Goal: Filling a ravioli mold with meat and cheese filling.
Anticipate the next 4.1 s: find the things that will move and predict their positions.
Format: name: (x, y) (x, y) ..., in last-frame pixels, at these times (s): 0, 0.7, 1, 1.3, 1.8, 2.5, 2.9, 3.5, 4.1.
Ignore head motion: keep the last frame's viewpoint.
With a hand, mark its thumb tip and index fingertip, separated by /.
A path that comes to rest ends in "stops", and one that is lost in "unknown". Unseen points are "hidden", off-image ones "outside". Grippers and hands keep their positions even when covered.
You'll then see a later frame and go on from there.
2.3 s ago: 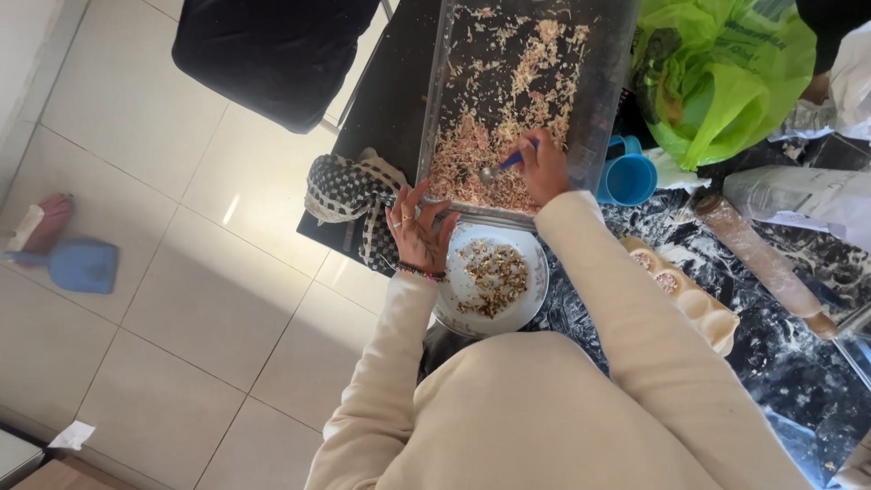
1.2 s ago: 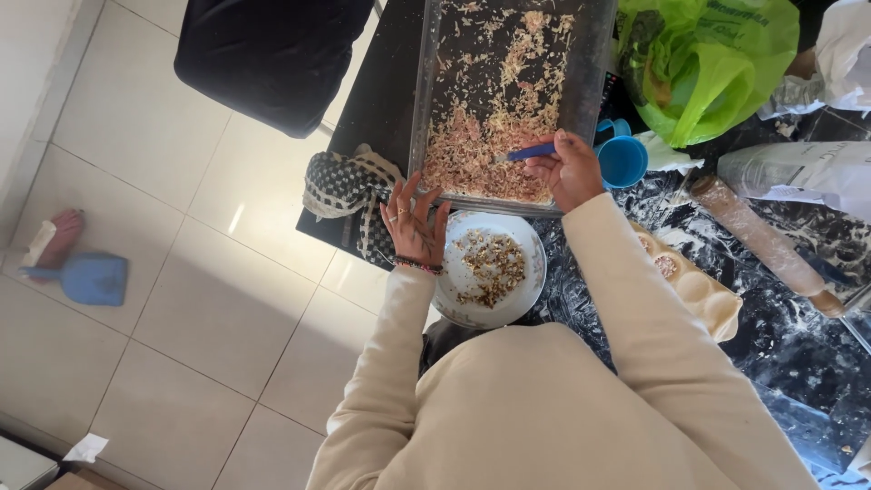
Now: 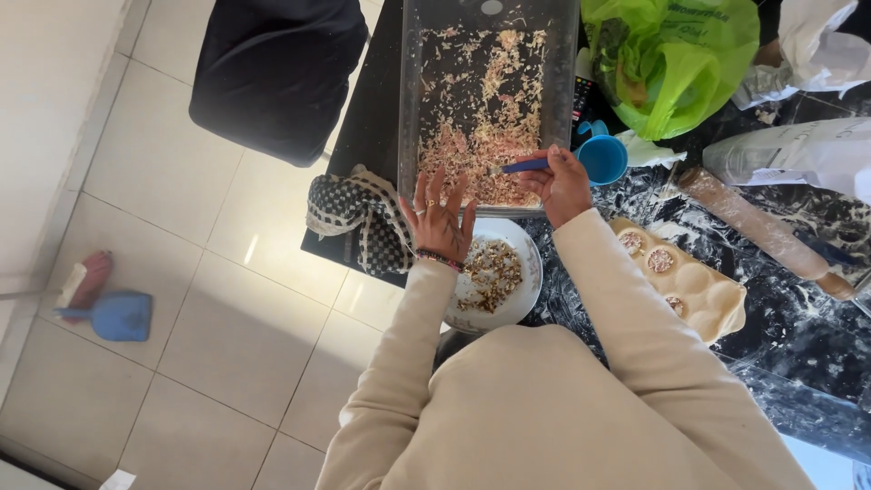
blue-handled metal spoon: (517, 167) (593, 197) (697, 287) (680, 313) (668, 308) (675, 308) (692, 312) (705, 317) (704, 320)
left hand: (472, 203)/(465, 177) (489, 217)/(485, 198) (559, 246)/(566, 220) (612, 294)/(628, 266) (635, 321)/(656, 291) (630, 318)/(654, 289) (628, 316)/(650, 286) (636, 318)/(656, 291) (644, 298)/(651, 293)
right hand: (557, 146)/(540, 154) (652, 190)/(632, 193) (757, 301)/(740, 295) (728, 328)/(714, 324) (701, 317)/(689, 314) (709, 316)/(694, 314) (716, 317)/(706, 316) (723, 319)/(725, 320) (724, 323)/(727, 324)

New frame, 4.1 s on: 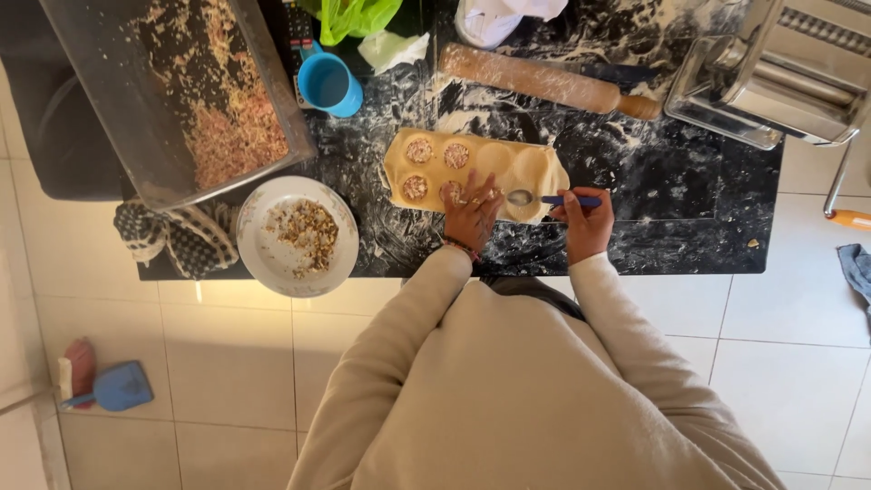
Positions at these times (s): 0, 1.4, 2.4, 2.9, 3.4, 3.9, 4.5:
blue-handled metal spoon: (551, 200) (518, 202) (552, 200) (560, 201) stops
left hand: (496, 205)/(500, 196) (450, 212)/(434, 186) (477, 226)/(469, 196) (485, 219)/(483, 188) (503, 219)/(502, 183) (502, 224)/(501, 187) (498, 226)/(493, 188)
right hand: (570, 194)/(575, 192) (538, 195)/(541, 195) (581, 194)/(582, 193) (587, 195)/(587, 196) (591, 195)/(592, 196) (591, 193)/(592, 194) (589, 189)/(590, 189)

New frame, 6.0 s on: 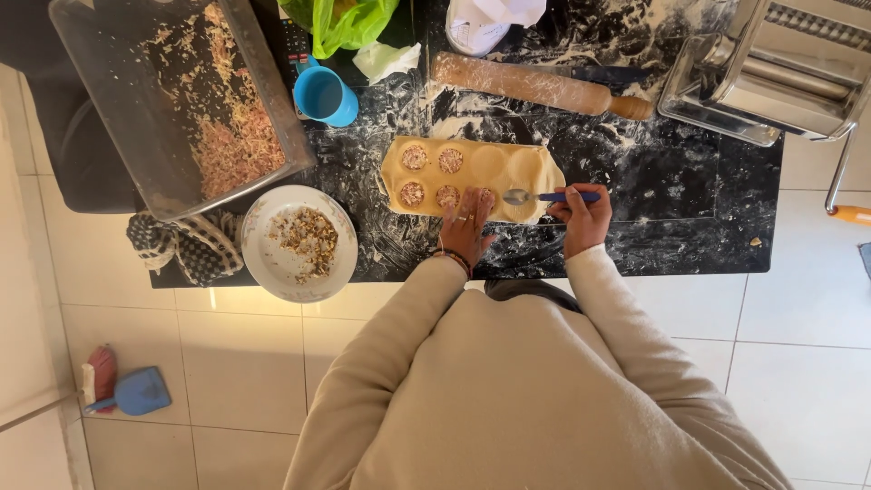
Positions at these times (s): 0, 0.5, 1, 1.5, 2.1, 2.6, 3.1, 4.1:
blue-handled metal spoon: (548, 197) (552, 194) (550, 193) (525, 171) (310, 163) (268, 179) (277, 196) (251, 214)
left hand: (496, 236)/(488, 195) (495, 234)/(490, 195) (483, 230)/(478, 193) (429, 216)/(419, 187) (236, 243)/(221, 225) (173, 231)/(165, 223) (123, 252)/(146, 226) (120, 266)/(138, 231)
right hand: (573, 188)/(575, 189) (578, 184)/(580, 186) (575, 182)/(577, 184) (564, 162)/(552, 169) (322, 142)/(322, 147) (274, 176)/(271, 176) (274, 190)/(287, 192) (248, 209)/(252, 208)

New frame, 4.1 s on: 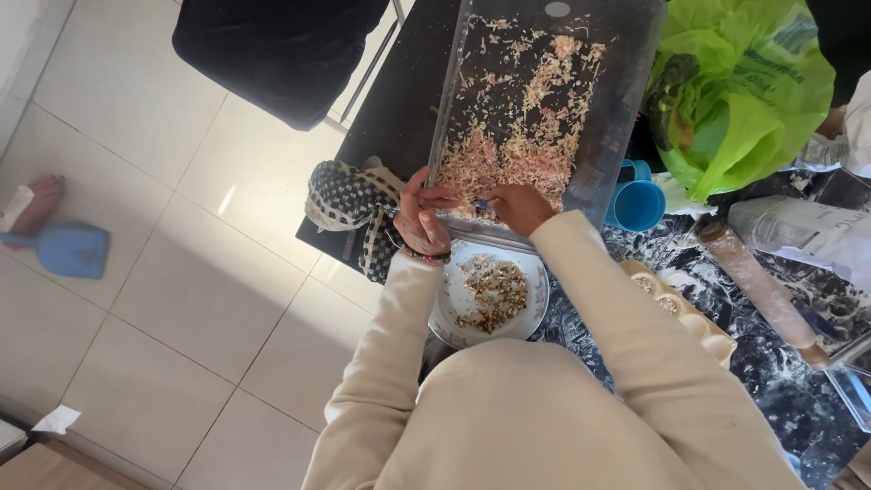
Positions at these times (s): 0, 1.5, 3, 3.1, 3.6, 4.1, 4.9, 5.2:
blue-handled metal spoon: (485, 206) (511, 205) (565, 192) (571, 193) (600, 196) (614, 215) (693, 330) (676, 314)
left hand: (425, 212)/(425, 167) (501, 169)/(501, 150) (498, 165)/(504, 153) (503, 170)/(506, 147) (518, 184)/(511, 154) (534, 204)/(531, 175) (666, 302)/(679, 266) (671, 299)/(670, 254)
right hand: (491, 202)/(486, 199) (527, 215)/(523, 212) (578, 206)/(570, 196) (582, 209)/(576, 198) (628, 206)/(611, 202) (650, 221)/(627, 215) (720, 348)/(706, 339) (694, 324)/(682, 322)

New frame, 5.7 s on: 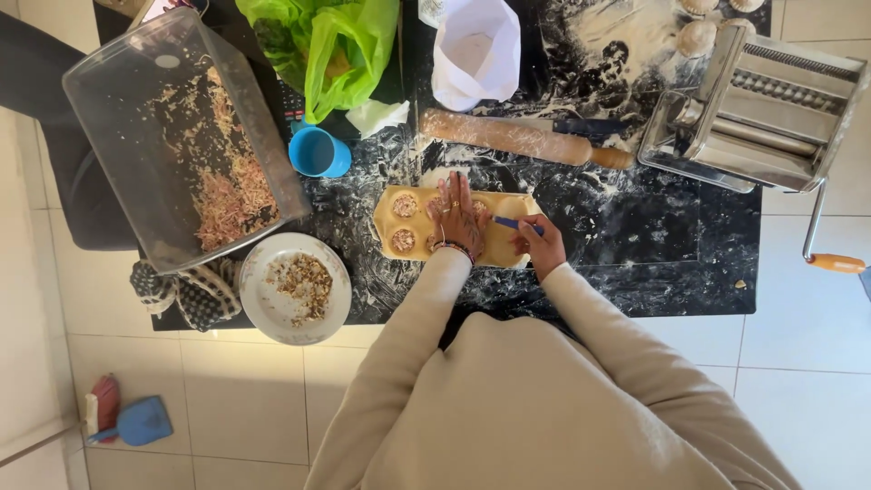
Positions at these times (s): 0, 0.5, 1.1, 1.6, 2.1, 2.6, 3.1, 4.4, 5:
blue-handled metal spoon: (505, 222) (506, 222) (504, 219) (515, 219) (524, 220) (507, 212) (311, 232) (287, 209) (287, 209)
left hand: (487, 209)/(461, 176) (488, 210)/(460, 175) (485, 209)/(457, 174) (487, 210)/(458, 175) (484, 207)/(445, 171) (423, 221)/(422, 212) (227, 291)/(226, 289) (313, 295)/(310, 286) (311, 291)/(306, 285)
right hand: (524, 221)/(519, 223) (522, 225)/(518, 224) (508, 223)/(511, 219) (520, 229)/(525, 222) (534, 225)/(537, 223) (527, 215)/(522, 210) (311, 242)/(309, 232) (317, 259)/(318, 246) (309, 282)/(306, 273)

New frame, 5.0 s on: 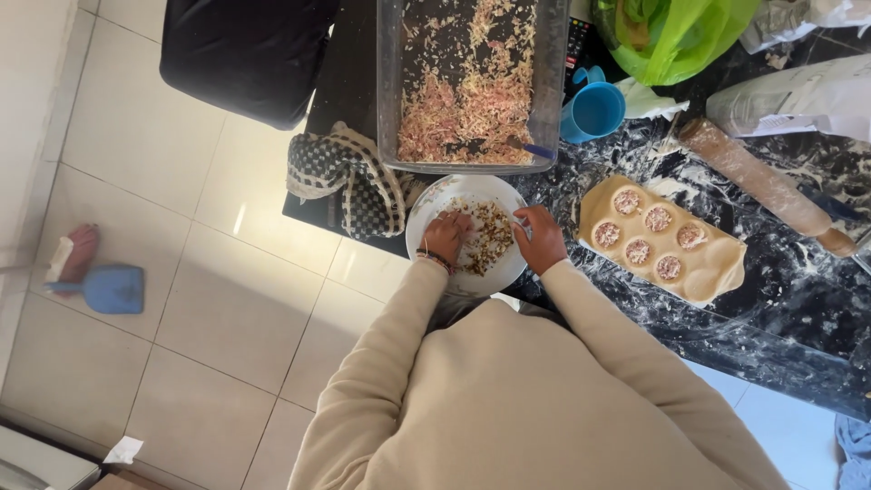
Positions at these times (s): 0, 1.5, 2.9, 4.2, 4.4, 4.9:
left hand: (468, 228)/(467, 219) (475, 228)/(462, 224) (670, 247)/(663, 238) (665, 242)/(654, 231) (658, 242)/(651, 232) (683, 257)/(697, 217)
right hand: (513, 225)/(516, 214) (487, 217)/(490, 211) (712, 248)/(711, 240) (695, 234)/(702, 232) (706, 245)/(704, 237) (679, 256)/(708, 230)

